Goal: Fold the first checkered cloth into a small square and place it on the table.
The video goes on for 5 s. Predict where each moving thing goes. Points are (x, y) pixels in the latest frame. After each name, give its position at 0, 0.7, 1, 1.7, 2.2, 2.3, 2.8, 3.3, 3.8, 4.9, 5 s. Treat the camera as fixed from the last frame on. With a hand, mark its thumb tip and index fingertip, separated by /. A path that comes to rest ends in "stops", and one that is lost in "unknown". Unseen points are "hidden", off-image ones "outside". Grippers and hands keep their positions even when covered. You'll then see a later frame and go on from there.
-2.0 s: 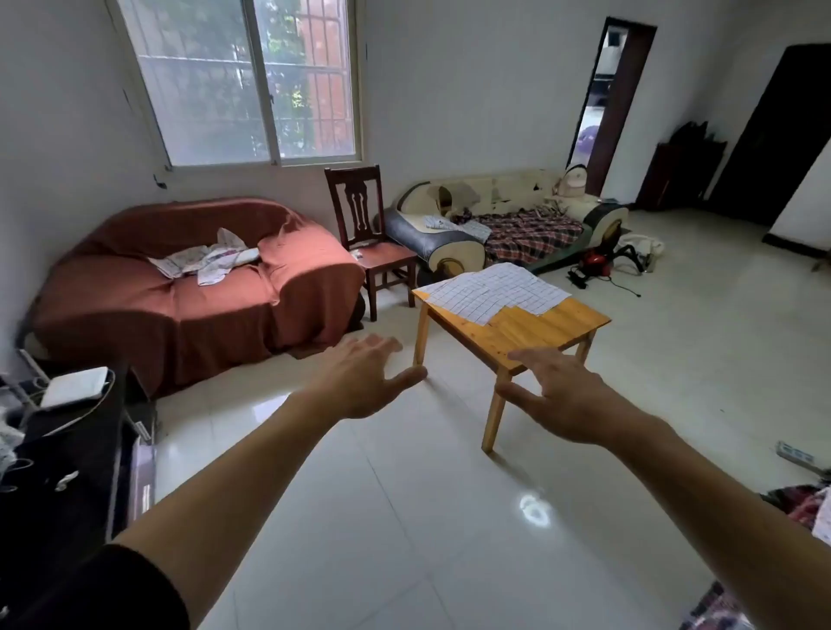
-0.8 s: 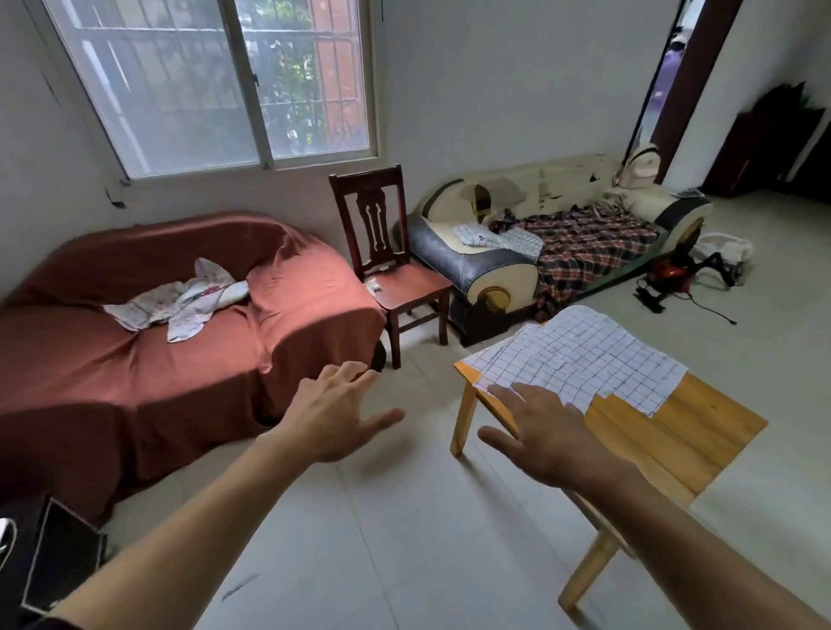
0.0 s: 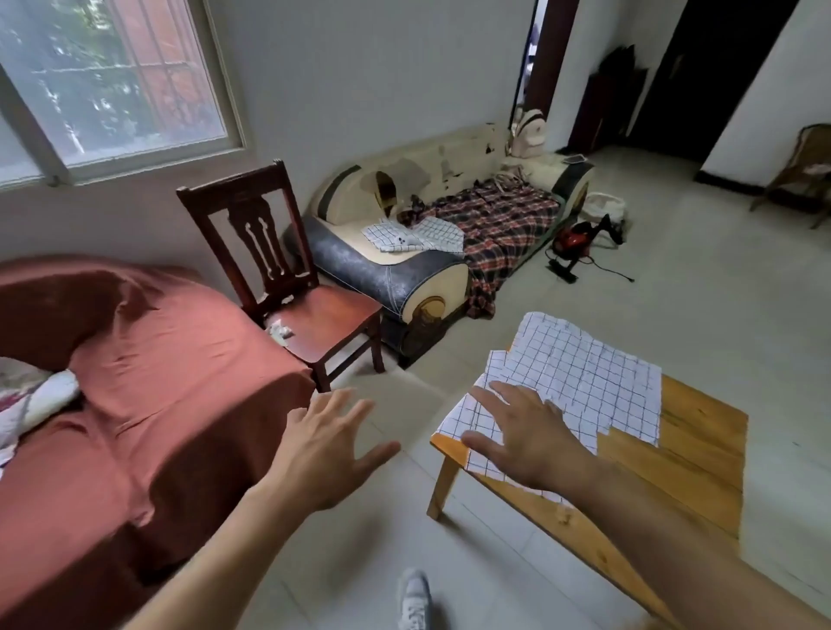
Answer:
left hand: (398, 443)/(375, 404) (462, 271)/(455, 261) (467, 242)/(469, 241) (511, 228)/(516, 240) (555, 260)/(564, 268) (553, 273)/(563, 279) (537, 318)/(548, 324) (519, 332)/(533, 343) (523, 332)/(534, 340) (547, 316)/(547, 318) (548, 310)/(546, 313)
right hand: (463, 427)/(470, 381) (501, 281)/(513, 270) (498, 258)/(512, 255) (529, 248)/(549, 252) (570, 280)/(591, 290) (565, 290)/(583, 301) (532, 334)/(546, 342) (505, 356)/(525, 363) (508, 359)/(526, 363) (533, 362)/(533, 360) (531, 361)/(531, 359)

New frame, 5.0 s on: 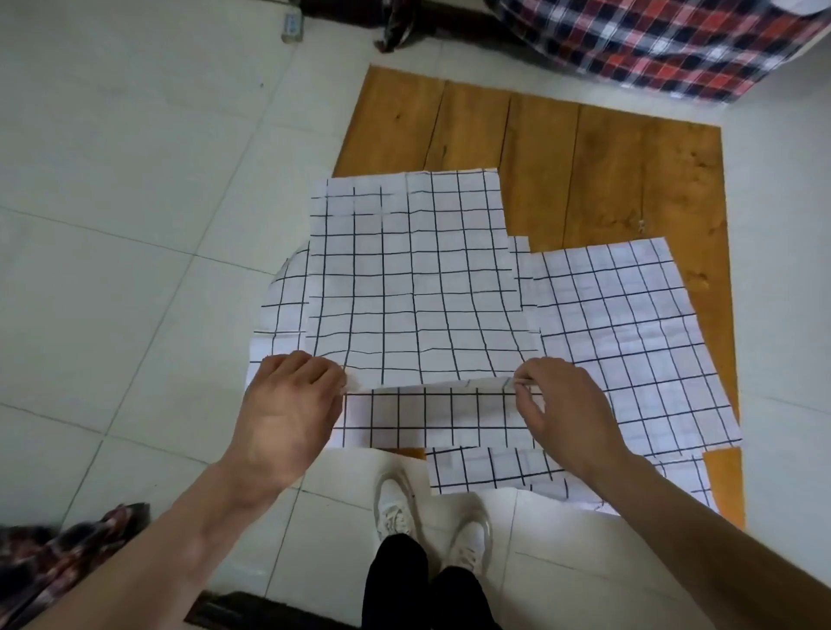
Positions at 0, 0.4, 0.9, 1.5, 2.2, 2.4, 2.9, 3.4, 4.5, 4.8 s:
white checkered cloth: (414, 286) (447, 332) (435, 327) (434, 322) (432, 319) (431, 319) (433, 320) (429, 319) stops
left hand: (325, 389)/(332, 390) (326, 417)/(321, 428) (306, 309)/(306, 311) (335, 273)/(337, 275) (337, 262)/(334, 265) (337, 261)/(335, 265) (337, 257)/(333, 259) (342, 266)/(345, 266) (427, 340)/(411, 296) (439, 350)/(411, 294)
right hand: (521, 391)/(518, 392) (589, 403)/(588, 407) (538, 282)/(537, 284) (494, 250)/(491, 251) (499, 248)/(499, 246) (502, 248)/(505, 244) (505, 247)/(510, 237) (456, 291)/(475, 264) (430, 348)/(439, 297) (464, 359)/(475, 306)

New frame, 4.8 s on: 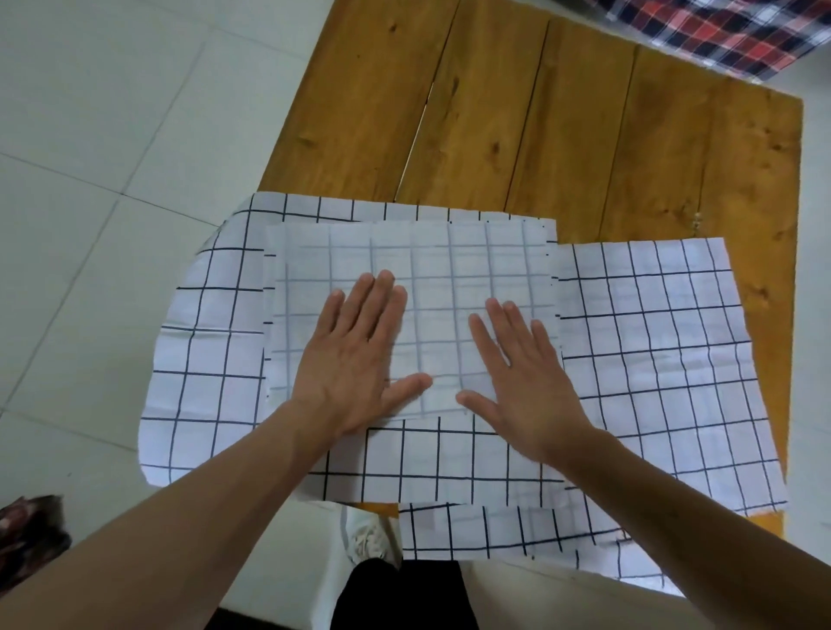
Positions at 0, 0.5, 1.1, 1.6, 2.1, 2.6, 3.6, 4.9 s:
white checkered cloth: (415, 318) (415, 318) (415, 318) (415, 318) (415, 318) (415, 318) (415, 318) (519, 362)
left hand: (427, 372)/(394, 287) (437, 394)/(447, 327) (422, 400)/(451, 373) (385, 405)/(395, 377) (317, 414)/(327, 374) (297, 416)/(317, 371) (286, 440)/(320, 370) (383, 470)/(408, 444)
right hand: (460, 387)/(480, 313) (511, 382)/(513, 326) (499, 396)/(496, 343) (457, 397)/(453, 337) (404, 404)/(405, 340) (430, 401)/(430, 342) (437, 418)/(442, 363) (573, 475)/(565, 431)

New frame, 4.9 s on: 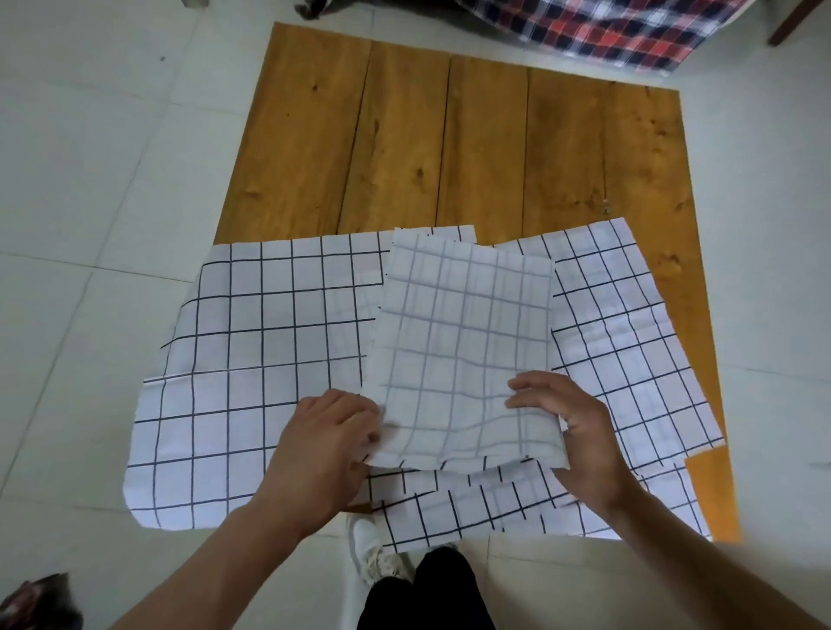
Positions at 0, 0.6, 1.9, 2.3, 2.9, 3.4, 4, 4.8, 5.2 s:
white checkered cloth: (465, 353) (460, 364) (475, 310) (474, 303) stops
left hand: (359, 471)/(376, 443) (383, 470)/(395, 409) (394, 339)/(388, 351) (395, 323)/(378, 336) (395, 311)/(390, 321) (394, 310)/(385, 319) (429, 330)/(405, 315) (497, 349)/(493, 311) (433, 347)/(440, 309)
right hand: (515, 439)/(508, 405) (552, 414)/(524, 391) (549, 358)/(540, 354) (549, 340)/(549, 345) (549, 332)/(552, 343) (547, 331)/(553, 338) (491, 358)/(521, 340) (517, 364)/(523, 329) (517, 364)/(522, 332)

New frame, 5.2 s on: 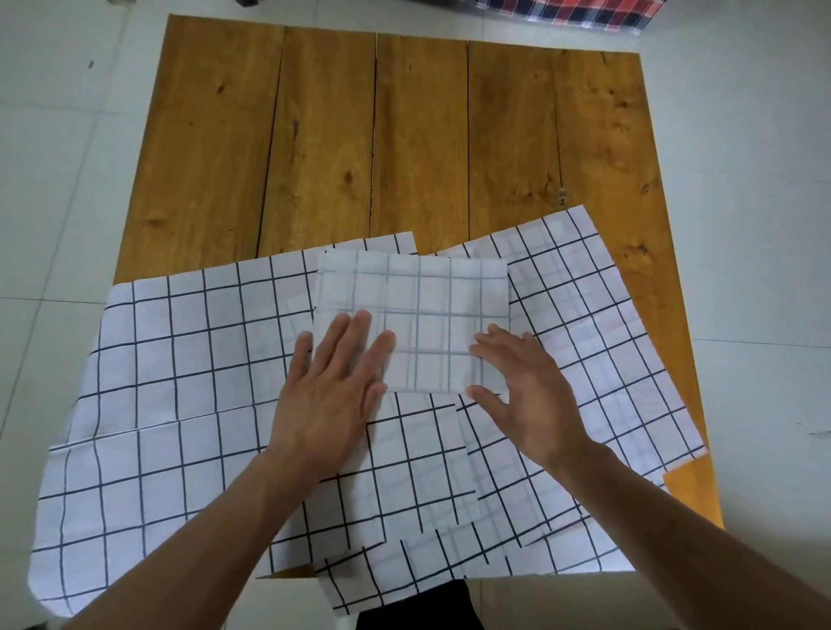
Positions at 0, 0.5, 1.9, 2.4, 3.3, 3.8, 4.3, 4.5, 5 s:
white checkered cloth: (415, 321) (415, 321) (415, 321) (415, 321) (415, 321) (408, 322) (426, 347) (422, 356) (404, 384)
left hand: (374, 379)/(380, 333) (374, 379)/(378, 329) (329, 405)/(373, 346) (332, 395)/(358, 342) (343, 391)/(378, 342) (359, 364)/(364, 350) (370, 419)/(371, 393) (336, 402)/(339, 390) (356, 467)/(360, 454)
right hand: (471, 388)/(475, 350) (394, 374)/(400, 321) (452, 380)/(456, 341) (451, 381)/(455, 340) (437, 401)/(451, 337) (428, 403)/(430, 353) (468, 397)/(446, 385) (469, 401)/(449, 392) (482, 392)/(464, 390)

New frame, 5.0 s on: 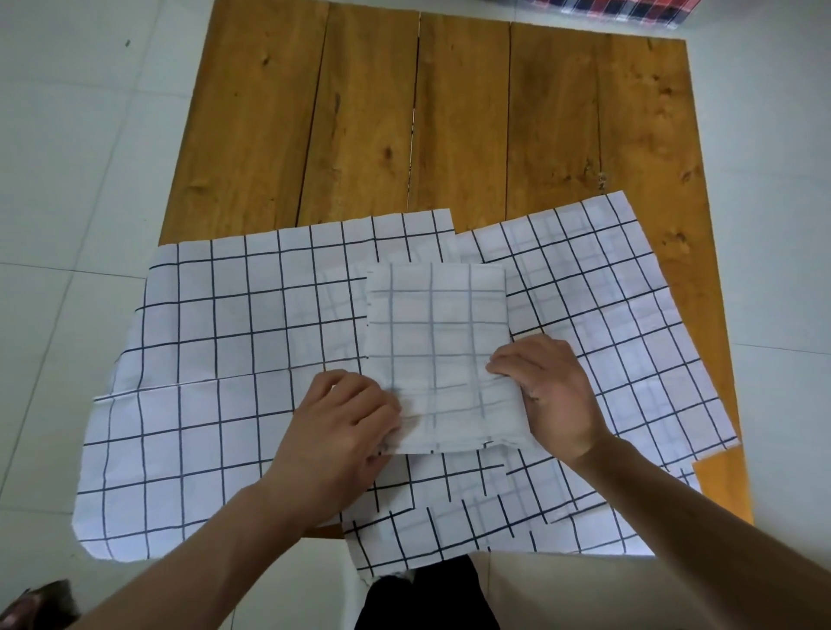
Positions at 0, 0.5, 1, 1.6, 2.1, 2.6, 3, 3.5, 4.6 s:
white checkered cloth: (438, 357) (436, 363) (437, 343) (441, 314) stops
left hand: (388, 435)/(392, 422) (358, 410)/(384, 372) (348, 374)/(385, 362) (375, 344)/(369, 349) (375, 349)/(384, 338) (387, 337)/(379, 341) (397, 349)/(407, 338) (451, 345)/(435, 316) (389, 364)/(405, 326)
right hand: (514, 370)/(496, 367) (519, 371)/(503, 369) (507, 372)/(505, 367) (503, 352)/(518, 338) (506, 335)/(521, 317) (509, 338)/(511, 332) (500, 331)/(490, 301) (474, 344)/(495, 283) (467, 370)/(472, 321)

